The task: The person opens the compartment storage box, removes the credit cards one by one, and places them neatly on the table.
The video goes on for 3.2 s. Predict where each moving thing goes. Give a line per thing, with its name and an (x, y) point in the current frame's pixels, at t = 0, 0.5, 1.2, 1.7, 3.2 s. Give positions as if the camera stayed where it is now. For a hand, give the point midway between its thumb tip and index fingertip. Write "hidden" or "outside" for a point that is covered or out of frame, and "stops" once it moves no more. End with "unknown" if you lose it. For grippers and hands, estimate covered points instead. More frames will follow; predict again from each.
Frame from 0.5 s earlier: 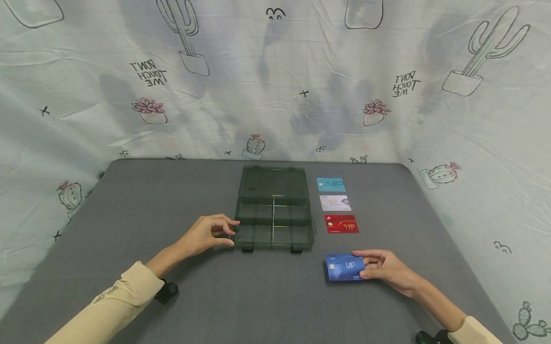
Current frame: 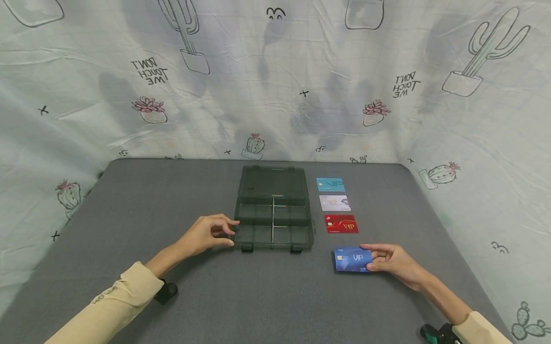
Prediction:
dark blue VIP card: (354, 260) (355, 255) (352, 250) stops
right hand: (364, 260) (366, 256) (362, 250) (360, 250) (357, 251)

